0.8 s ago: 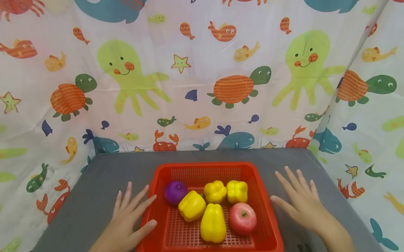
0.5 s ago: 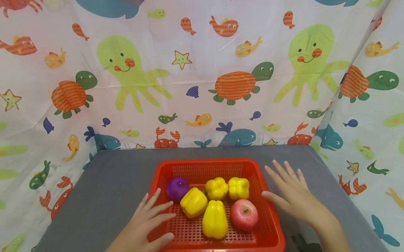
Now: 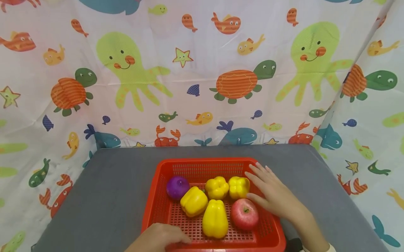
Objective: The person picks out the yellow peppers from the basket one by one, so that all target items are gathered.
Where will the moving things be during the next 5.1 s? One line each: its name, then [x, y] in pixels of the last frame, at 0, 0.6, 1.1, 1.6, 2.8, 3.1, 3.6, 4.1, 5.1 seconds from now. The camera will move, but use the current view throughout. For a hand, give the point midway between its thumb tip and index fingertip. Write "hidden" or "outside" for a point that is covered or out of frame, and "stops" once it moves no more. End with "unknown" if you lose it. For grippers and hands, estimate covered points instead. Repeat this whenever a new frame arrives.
yellow bell pepper: [239, 188] [239, 188] [235, 186] [231, 199] [235, 195] [238, 192] [238, 186] [239, 188] [248, 181]
right hand: [247, 184] [236, 186] [236, 182] [233, 197] [234, 195] [237, 192] [237, 189] [239, 191] [248, 186]

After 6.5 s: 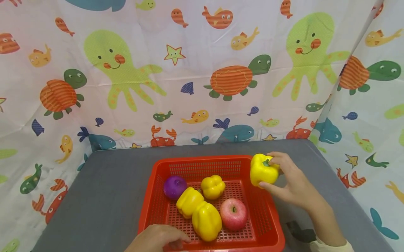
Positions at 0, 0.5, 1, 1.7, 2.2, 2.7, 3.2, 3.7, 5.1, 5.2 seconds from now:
yellow bell pepper: [264, 170] [271, 166] [276, 164] [276, 166] [275, 167] [273, 171] [273, 172] stops
right hand: [265, 174] [272, 170] [278, 166] [275, 167] [274, 169] [271, 172] stops

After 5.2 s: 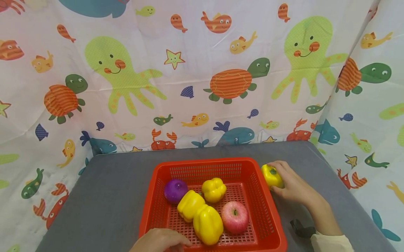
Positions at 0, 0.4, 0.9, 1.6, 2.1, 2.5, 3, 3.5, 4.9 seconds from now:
yellow bell pepper: [214, 190] [214, 190] [214, 190] [214, 190] [213, 192] [215, 196] [226, 199] [211, 195] [213, 196]
right hand: [268, 178] [269, 178] [266, 169] [219, 176] [209, 195] [210, 195] [220, 201] [210, 196] [212, 196]

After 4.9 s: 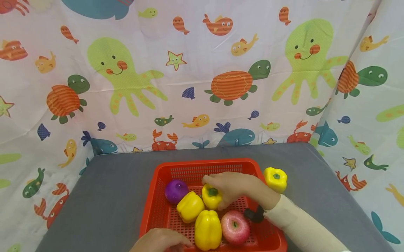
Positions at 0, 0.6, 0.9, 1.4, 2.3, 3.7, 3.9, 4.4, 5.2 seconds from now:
yellow bell pepper: [213, 197] [219, 197] [224, 195] [235, 189] [250, 179] [277, 171] [280, 171] [292, 169] [301, 170]
right hand: [213, 197] [218, 197] [223, 196] [232, 191] [247, 178] [275, 172] [278, 172] [290, 169] [300, 169]

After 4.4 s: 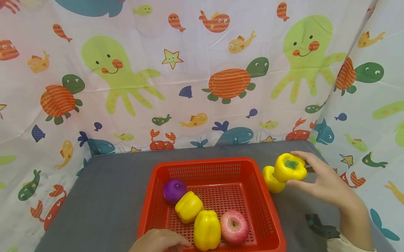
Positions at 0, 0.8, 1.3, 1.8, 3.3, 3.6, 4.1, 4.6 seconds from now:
yellow bell pepper: [290, 169] [300, 170] [303, 173] [302, 176] [296, 179] stops
right hand: [289, 168] [299, 168] [302, 170] [301, 173] [281, 173] [267, 176] [235, 183] [203, 200]

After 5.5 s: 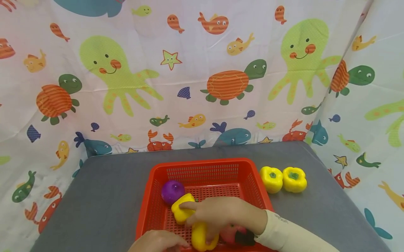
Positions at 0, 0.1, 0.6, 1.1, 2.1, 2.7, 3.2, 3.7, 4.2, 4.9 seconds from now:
yellow bell pepper: [205, 235] [204, 235] [204, 235] [218, 237] [215, 237] [216, 237] [217, 238] [215, 236] [210, 235] [208, 231]
right hand: [198, 234] [199, 236] [200, 236] [213, 243] [209, 235] [207, 232] [211, 234] [215, 241] [212, 235] [207, 233]

